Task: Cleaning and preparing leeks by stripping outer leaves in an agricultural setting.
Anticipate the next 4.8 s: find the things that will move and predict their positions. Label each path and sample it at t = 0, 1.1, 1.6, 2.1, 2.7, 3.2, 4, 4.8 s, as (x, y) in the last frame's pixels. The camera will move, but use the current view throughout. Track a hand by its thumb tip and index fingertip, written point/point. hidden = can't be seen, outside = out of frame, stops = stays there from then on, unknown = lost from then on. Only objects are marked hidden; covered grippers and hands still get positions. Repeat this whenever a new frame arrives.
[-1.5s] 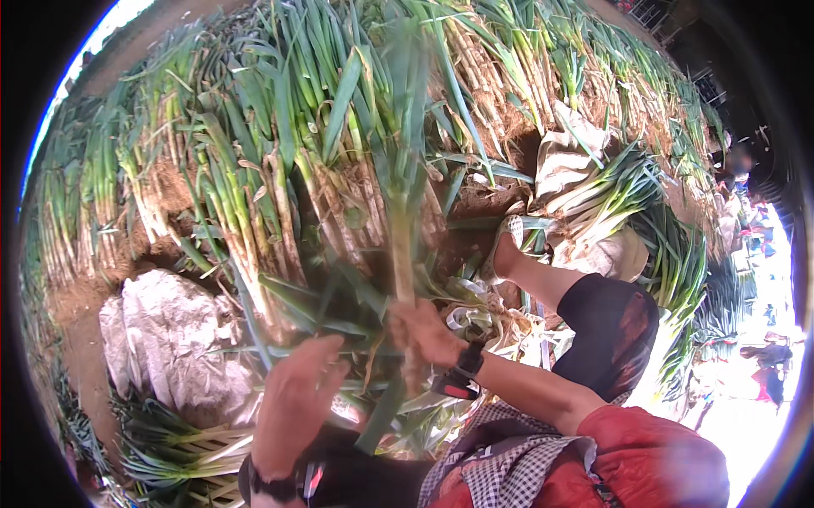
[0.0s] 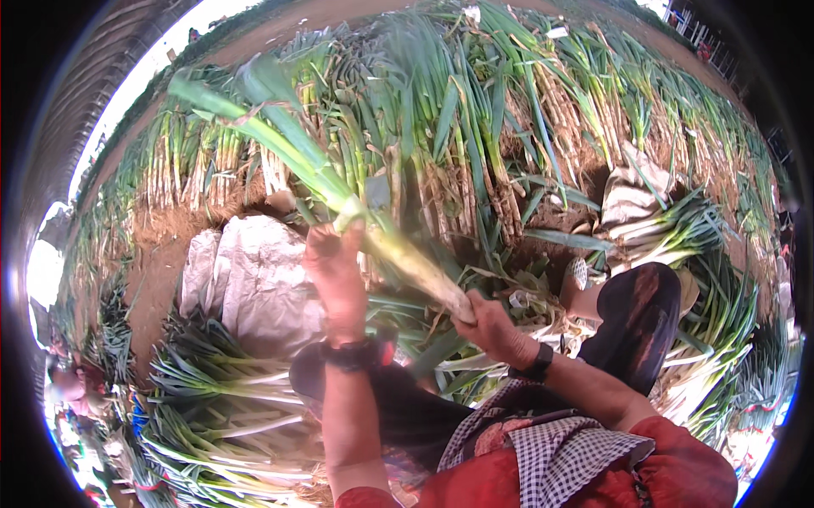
leek with white stalk and green leaves: (346, 207) (389, 206) (387, 219) (390, 221) (381, 213) (381, 206) (451, 178) (436, 166)
left hand: (358, 224)/(348, 225) (411, 229)/(398, 222) (410, 233)/(395, 227) (543, 338)/(546, 344) (396, 220)/(420, 226) (375, 223)/(426, 224) (467, 249)/(456, 241) (458, 261)/(458, 256)
right hand: (458, 318)/(466, 307) (465, 313)/(475, 300) (468, 315)/(476, 301) (468, 317)/(468, 300) (455, 346)/(449, 343) (449, 333)/(451, 337) (479, 312)/(483, 313) (474, 305)/(474, 299)

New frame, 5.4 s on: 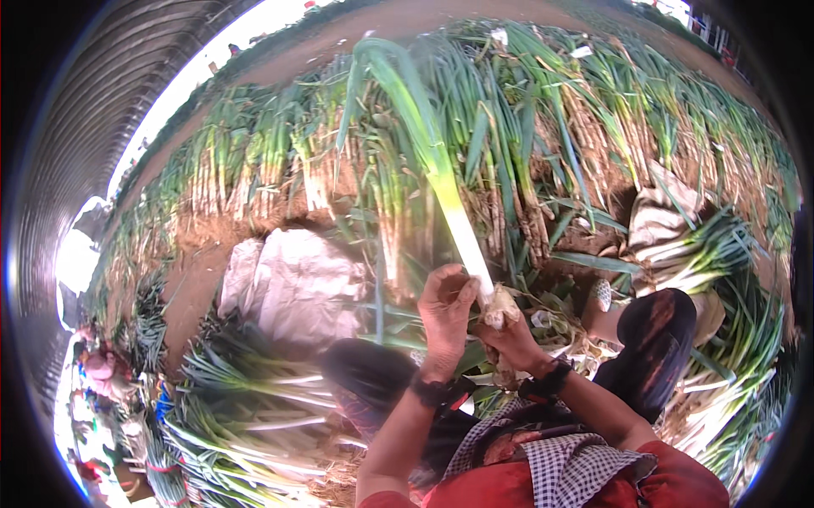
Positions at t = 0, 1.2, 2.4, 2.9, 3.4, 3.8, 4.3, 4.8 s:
leek with white stalk and green leaves: (449, 199) (340, 233) (353, 239) (360, 243) (328, 259) (355, 247) (353, 241) (349, 250)
left hand: (473, 283)/(465, 274) (333, 245)/(359, 223) (341, 252)/(358, 228) (348, 252)/(364, 230) (303, 255)/(317, 233) (357, 252)/(367, 240) (362, 250)/(370, 242) (349, 247)/(354, 241)
right hand: (476, 329)/(482, 311) (480, 277)/(475, 272) (428, 308)/(437, 294) (432, 312)/(441, 304) (494, 314)/(498, 305) (434, 318)/(441, 307) (441, 331)/(450, 318) (441, 339)/(451, 332)

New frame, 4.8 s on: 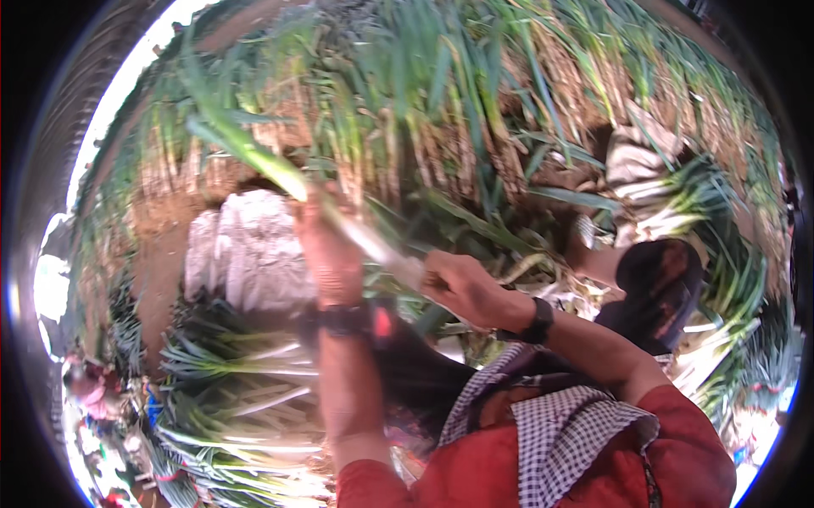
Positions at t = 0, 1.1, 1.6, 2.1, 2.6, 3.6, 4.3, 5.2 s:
leek with white stalk and green leaves: (309, 196) (290, 220) (284, 215) (292, 237) (285, 244) (301, 243) (285, 242) (316, 233)
left hand: (309, 191)/(315, 184) (277, 212)/(287, 203) (280, 216)/(278, 197) (222, 236)/(248, 202) (209, 259)/(238, 206) (233, 231)/(248, 197) (215, 254)/(231, 212) (236, 231)/(269, 203)
right hand: (425, 288)/(436, 279) (428, 265)/(435, 256) (429, 259)/(435, 258) (528, 198)/(531, 208) (495, 219)/(497, 211) (442, 290)/(445, 276) (511, 233)/(513, 215) (415, 272)/(409, 246)

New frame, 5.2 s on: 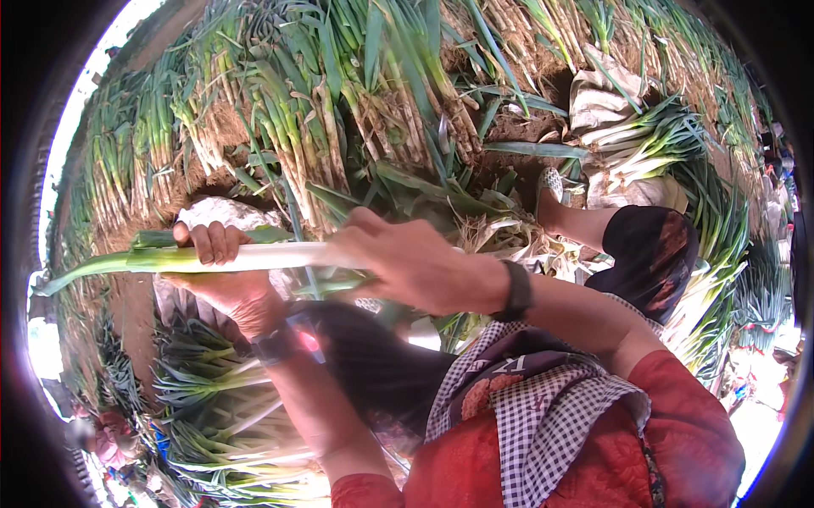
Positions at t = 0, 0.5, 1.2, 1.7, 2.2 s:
left hand: (158, 277)/(183, 236) (150, 286)/(169, 256) (153, 278)/(183, 220) (151, 279)/(176, 213) (172, 262)/(176, 236)
right hand: (355, 274)/(342, 247) (428, 253)/(433, 251) (386, 261)/(378, 249) (425, 218)/(423, 230) (429, 260)/(423, 236)

